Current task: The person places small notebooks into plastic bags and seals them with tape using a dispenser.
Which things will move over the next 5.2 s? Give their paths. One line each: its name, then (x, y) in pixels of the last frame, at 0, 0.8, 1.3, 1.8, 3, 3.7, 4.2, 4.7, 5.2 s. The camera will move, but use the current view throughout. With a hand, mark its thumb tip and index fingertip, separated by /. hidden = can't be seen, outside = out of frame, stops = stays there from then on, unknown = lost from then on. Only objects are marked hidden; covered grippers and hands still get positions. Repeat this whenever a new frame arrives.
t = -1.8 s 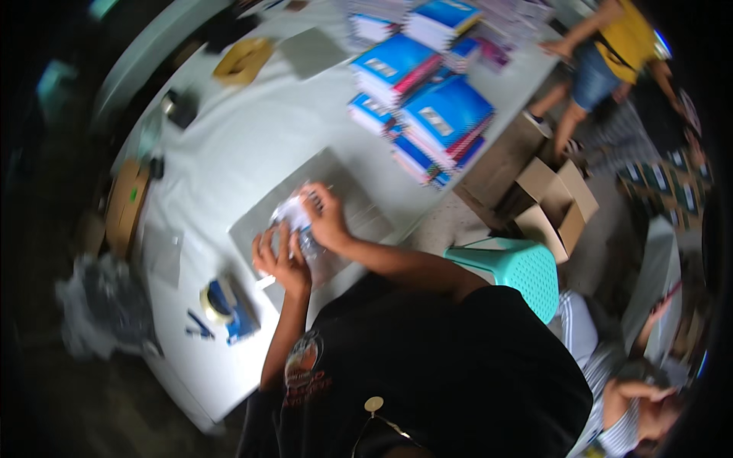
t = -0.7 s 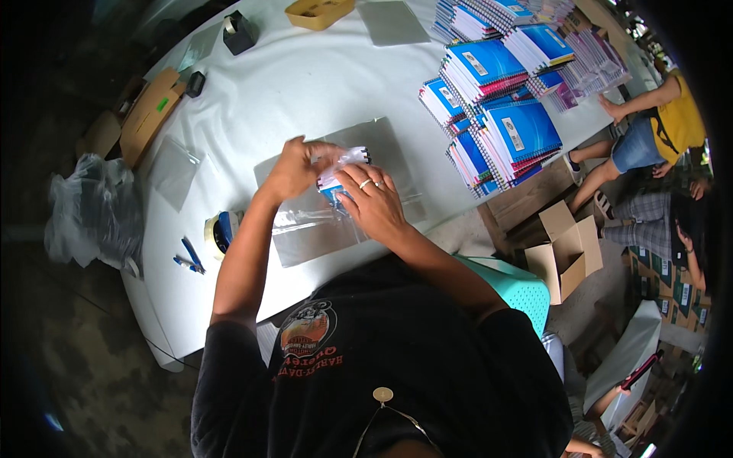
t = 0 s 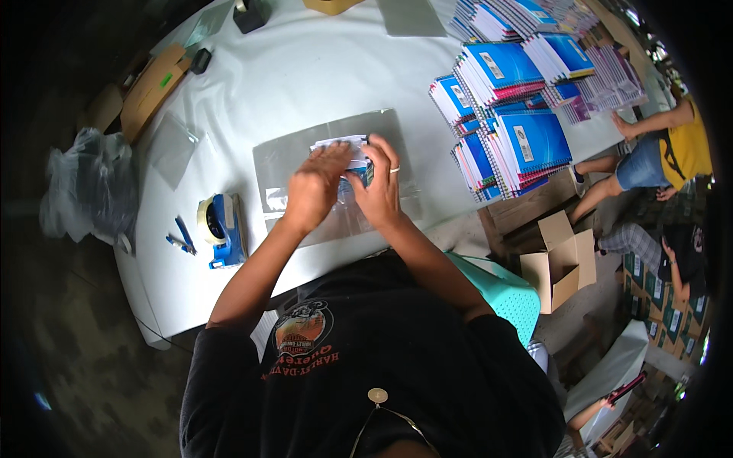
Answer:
plastic-wrapped bundle of small spiral notebooks: (344, 163) (317, 175) (324, 180) (341, 180) (435, 338) (619, 124) (594, 97) (586, 80) (593, 88)
left hand: (341, 164)/(347, 156) (242, 240)/(219, 237) (221, 250)/(229, 247) (346, 179)/(347, 201) (387, 291)/(415, 270) (450, 233)/(457, 212) (462, 223)/(459, 200) (456, 230)/(448, 213) (413, 157)/(400, 153)
right hand: (351, 167)/(352, 150) (352, 175)/(356, 177) (355, 176)/(358, 177) (350, 182)/(347, 179) (403, 307)/(419, 273) (596, 133)/(605, 114) (566, 100)/(588, 107) (557, 83)/(579, 94) (553, 113)/(562, 118)

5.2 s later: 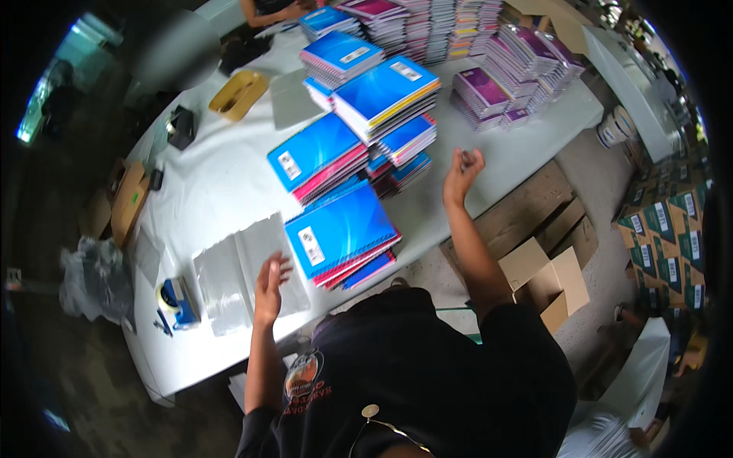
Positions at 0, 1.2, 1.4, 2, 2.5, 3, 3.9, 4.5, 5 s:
stack of small blue spiral notebooks: (340, 231) (220, 301) (249, 293) (246, 272) stops
left hand: (275, 263)/(281, 254) (229, 317)/(210, 284) (261, 310)/(240, 285) (231, 273)/(248, 288) (238, 270)/(248, 291) (228, 274)/(222, 261) (230, 279)/(221, 264) (221, 288)/(203, 283) (210, 288)/(211, 293)
right hand: (456, 150)/(473, 148) (221, 332)/(214, 288) (248, 316)/(252, 274) (234, 268)/(258, 282) (237, 266)/(271, 275) (248, 269)/(255, 241) (251, 268)/(255, 245) (277, 260)/(296, 238) (279, 252)/(284, 253)

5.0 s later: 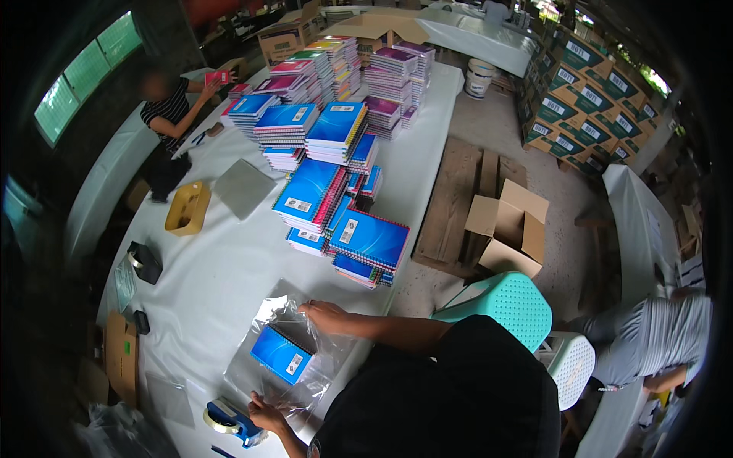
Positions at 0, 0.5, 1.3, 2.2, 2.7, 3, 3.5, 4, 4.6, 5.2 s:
stack of small blue spiral notebooks: (283, 353) (283, 353) (280, 360) (287, 363) (286, 358) (286, 358) (285, 361) (287, 364) (269, 364) (269, 364)
clear plastic wrapping sheet: (286, 357) (283, 357) (283, 368) (286, 367) (287, 363) (287, 366) (284, 370) (287, 371) (270, 374) (270, 374)
left hand: (253, 393)/(256, 400) (259, 390)/(266, 394) (305, 363)/(283, 346) (288, 366)/(260, 357) (309, 368)/(275, 365) (313, 403)/(305, 401) (240, 442)/(247, 437) (273, 358)/(276, 371) (256, 374)/(236, 369) (284, 364)/(251, 359)
right hand: (301, 316)/(305, 315) (300, 318)/(300, 317) (285, 359)/(295, 357) (284, 368)/(292, 362) (286, 366)/(292, 357) (296, 364)/(298, 362) (297, 368)/(261, 354) (296, 374)/(259, 356) (268, 366)/(253, 334) (273, 360)/(257, 335)

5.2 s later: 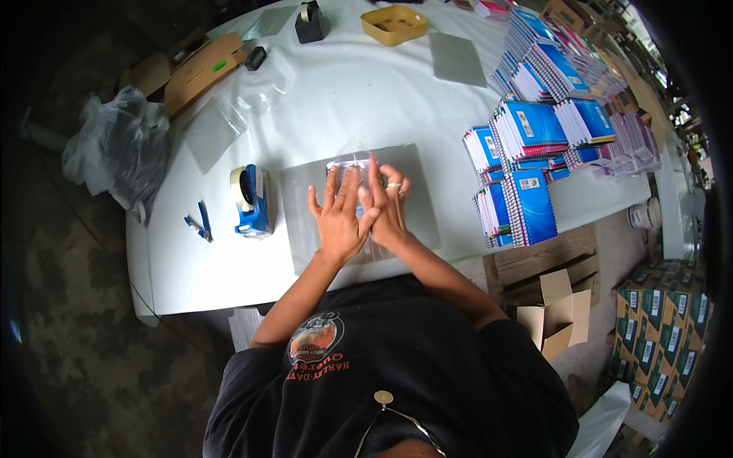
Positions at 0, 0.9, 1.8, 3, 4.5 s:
stack of small blue spiral notebooks: (349, 190) (353, 189) (355, 184) (374, 199) (389, 199)
clear plastic wrapping sheet: (352, 199) (358, 207) (358, 202) (365, 201) (384, 203)
left hand: (374, 205)/(350, 170) (346, 202)/(357, 193) (227, 215)/(237, 221) (342, 184)/(358, 168) (385, 196)/(377, 169)
right hand: (360, 191)/(374, 160) (363, 195)/(355, 180) (365, 193)/(362, 195) (383, 230)/(408, 186) (374, 223)/(408, 180)

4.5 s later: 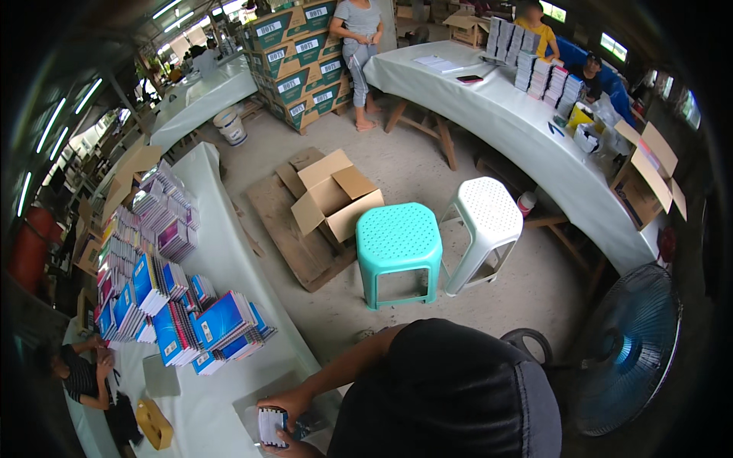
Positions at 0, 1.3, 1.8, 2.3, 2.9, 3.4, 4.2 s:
stack of small blue spiral notebooks: (276, 426) (263, 428) (264, 427) (263, 425) (267, 426) (262, 423) (260, 423)
clear plastic wrapping sheet: (281, 428) (268, 430) (267, 428) (266, 426) (270, 426) (265, 424) (263, 423)
left hand: (274, 430)/(261, 438) (255, 444)/(246, 442) unknown
right hand: (295, 435)/(256, 416) (278, 441)/(249, 425) (268, 433)/(250, 420) (263, 430)/(249, 419) (257, 426)/(250, 420) (288, 426)/(265, 430) (274, 419)/(262, 425)

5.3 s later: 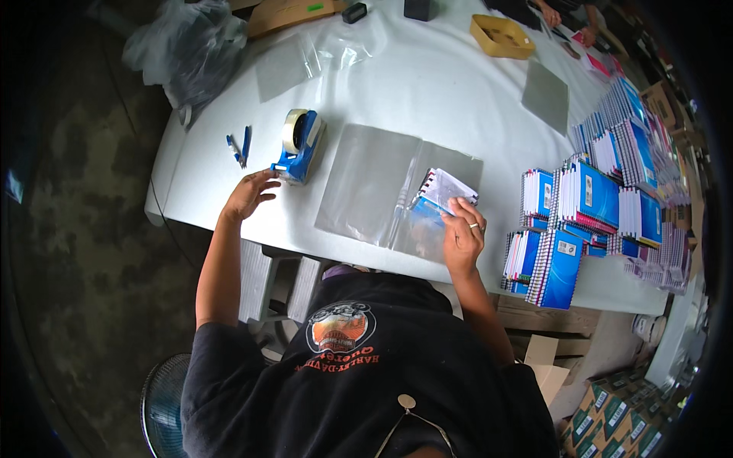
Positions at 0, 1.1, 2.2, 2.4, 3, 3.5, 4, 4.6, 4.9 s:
stack of small blue spiral notebooks: (443, 197) (442, 198) (439, 196) (446, 195) (444, 197) (435, 197) (412, 226) (635, 329) (667, 235)
clear plastic wrapping sheet: (442, 199) (441, 200) (438, 198) (445, 197) (444, 198) (435, 198) (412, 226) (635, 329) (667, 235)
left hand: (270, 169)/(279, 171) (271, 190)/(281, 191) (396, 205)/(385, 189) (290, 147)/(270, 142) (251, 163)/(252, 167) (438, 211)/(425, 230) (402, 253)/(422, 214) (494, 229)/(508, 203) (500, 204)/(505, 184)
right hand: (450, 217)/(446, 220) (449, 216)/(447, 219) (430, 215)/(438, 194) (435, 208)/(443, 196) (437, 209)/(445, 194) (447, 220)/(445, 194) (413, 248)/(432, 204) (615, 354)/(647, 349) (656, 251)/(673, 247)

